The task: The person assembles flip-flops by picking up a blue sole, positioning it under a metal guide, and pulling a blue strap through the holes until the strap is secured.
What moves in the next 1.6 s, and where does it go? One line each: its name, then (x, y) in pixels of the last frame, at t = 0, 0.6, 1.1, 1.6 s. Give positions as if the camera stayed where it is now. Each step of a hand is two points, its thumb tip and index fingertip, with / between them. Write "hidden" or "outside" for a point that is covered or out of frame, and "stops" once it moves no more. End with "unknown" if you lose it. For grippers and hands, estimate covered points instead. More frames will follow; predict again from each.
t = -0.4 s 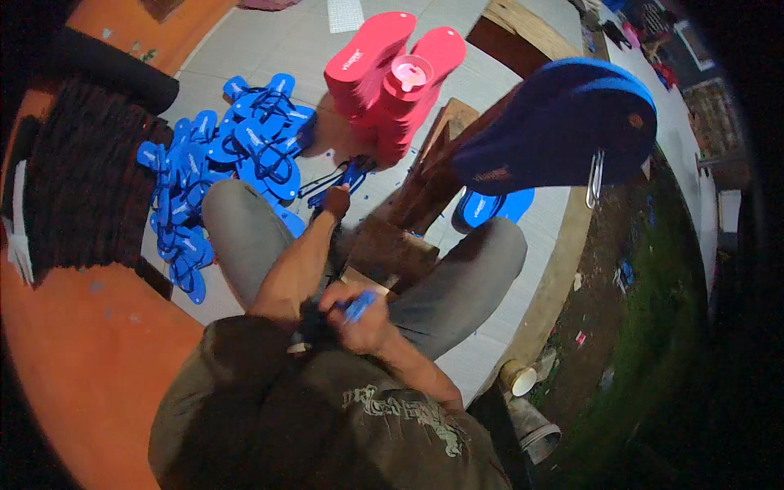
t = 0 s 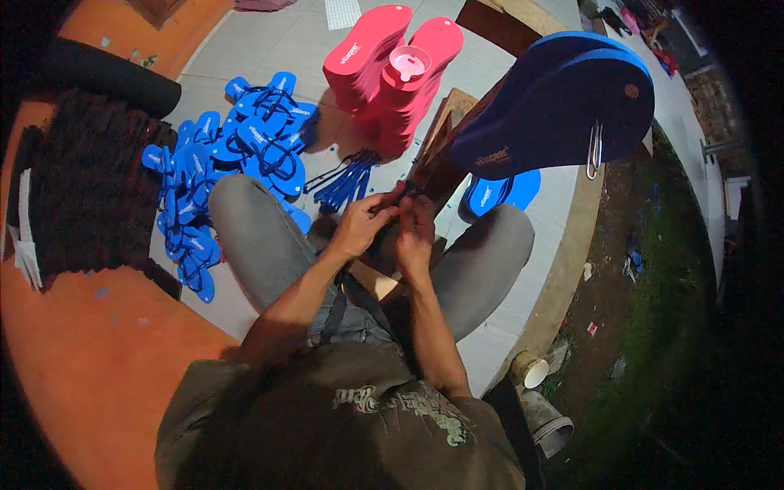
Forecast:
blue flip-flop strap: (407, 196) (456, 352) (480, 237) (478, 258)
left hand: (396, 214)/(398, 201) (359, 179)/(354, 180) (445, 263)/(436, 250) (461, 261)/(442, 275)
right hand: (408, 204)/(403, 196) (512, 323)/(485, 325) (495, 220)/(483, 213) (493, 256)/(474, 256)

